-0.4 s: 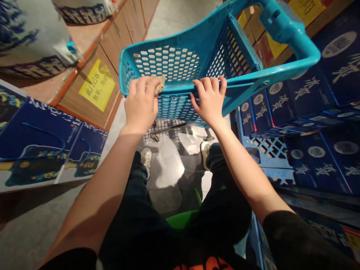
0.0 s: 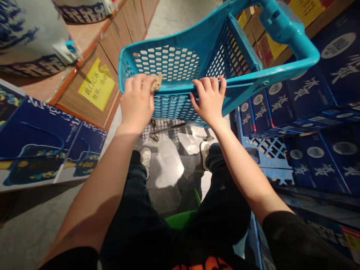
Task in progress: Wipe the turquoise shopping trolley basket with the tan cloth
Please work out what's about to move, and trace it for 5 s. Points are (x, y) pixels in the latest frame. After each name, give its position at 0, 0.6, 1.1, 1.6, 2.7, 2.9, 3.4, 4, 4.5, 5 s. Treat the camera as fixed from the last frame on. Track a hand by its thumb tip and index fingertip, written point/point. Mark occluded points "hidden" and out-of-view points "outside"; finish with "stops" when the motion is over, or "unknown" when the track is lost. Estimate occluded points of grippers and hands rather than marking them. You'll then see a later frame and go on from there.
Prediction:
tan cloth: (156, 83) (142, 79) (145, 80) (150, 80) (163, 85) (143, 80) (146, 80) (145, 79) (163, 84) (153, 82)
left hand: (155, 102)/(161, 74) (148, 92)/(145, 67) (147, 92)/(146, 69) (149, 90)/(151, 74) (160, 99)/(170, 81) (144, 89)/(147, 73) (145, 88)/(148, 73) (147, 92)/(147, 66) (162, 103)/(170, 77) (156, 101)/(161, 70)

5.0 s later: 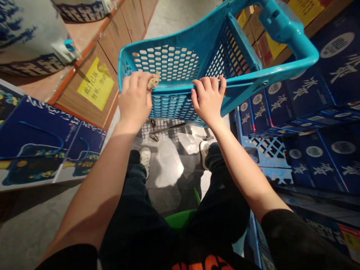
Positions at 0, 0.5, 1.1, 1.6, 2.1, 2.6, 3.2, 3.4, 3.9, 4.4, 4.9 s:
tan cloth: (152, 82) (153, 82) (161, 84) (156, 85) (169, 86) (168, 86) (160, 84) (166, 86) (165, 86) (146, 82) (134, 79)
left hand: (155, 100)/(160, 69) (161, 108)/(166, 75) (163, 110)/(167, 74) (155, 100)/(160, 76) (163, 103)/(176, 86) (161, 103)/(174, 84) (157, 99)/(167, 76) (163, 103)/(173, 82) (162, 104)/(171, 82) (147, 96)/(147, 72) (135, 86)/(134, 73)

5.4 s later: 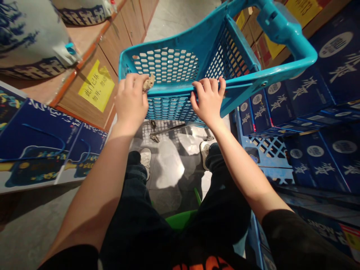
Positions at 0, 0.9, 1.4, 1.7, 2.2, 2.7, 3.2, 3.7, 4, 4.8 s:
tan cloth: (148, 83) (170, 89) (172, 96) (187, 84) (196, 85) (215, 79) (228, 79) (208, 83) (191, 88) (208, 83)
left hand: (151, 100)/(154, 73) (166, 101)/(168, 79) (167, 106)/(172, 84) (164, 99)/(168, 93) (167, 103)/(174, 92) (165, 101)/(171, 90) (163, 102)/(163, 94) stops
right hand: (192, 94)/(191, 86) (180, 98)/(177, 81) (177, 102)/(165, 84) (190, 89)/(182, 79) (176, 98)/(178, 91) (209, 90)/(202, 71) (220, 89)/(216, 78) (202, 98)/(195, 82) (190, 102)/(180, 89) (206, 99)/(198, 85)

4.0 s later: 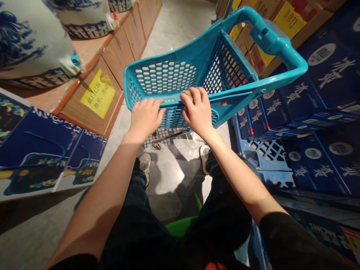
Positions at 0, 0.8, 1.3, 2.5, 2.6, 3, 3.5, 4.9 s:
tan cloth: (189, 94) (205, 90) (207, 88) (201, 92) (187, 96) (202, 91) (208, 90) (184, 90)
right hand: (188, 108)/(179, 96) (203, 105)/(195, 92) (204, 103)/(197, 91) (198, 107)/(190, 96) (189, 111)/(178, 101) (200, 105)/(192, 93) (205, 102)/(198, 92) (189, 103)/(177, 98)

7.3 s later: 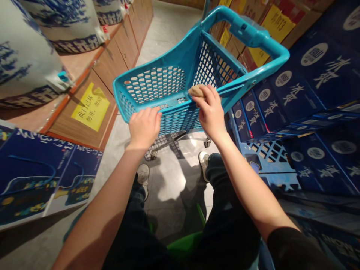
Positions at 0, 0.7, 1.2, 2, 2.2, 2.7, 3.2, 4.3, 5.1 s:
tan cloth: (197, 92) (182, 98) (177, 101) (218, 80) (235, 72) (235, 73) (236, 72) (224, 77) (207, 84)
right hand: (200, 104)/(189, 98) (190, 110)/(177, 106) (187, 113)/(173, 110) (218, 95)/(208, 86) (231, 90)/(225, 77) (231, 90)/(223, 78) (231, 90)/(224, 79) (220, 97)/(213, 83) (207, 100)/(198, 90)

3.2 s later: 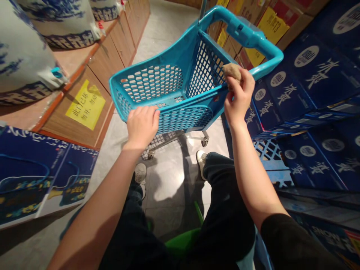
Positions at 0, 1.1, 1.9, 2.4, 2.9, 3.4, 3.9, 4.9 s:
tan cloth: (232, 72) (221, 76) (204, 83) (208, 82) (204, 83) (192, 89) (190, 91) (181, 96)
right hand: (227, 90)/(220, 78) (217, 96)/(210, 82) (204, 99)/(195, 89) (209, 99)/(200, 89) (203, 100)/(194, 92) (194, 104)/(186, 97) (190, 107)/(185, 100) (184, 111)/(175, 103)

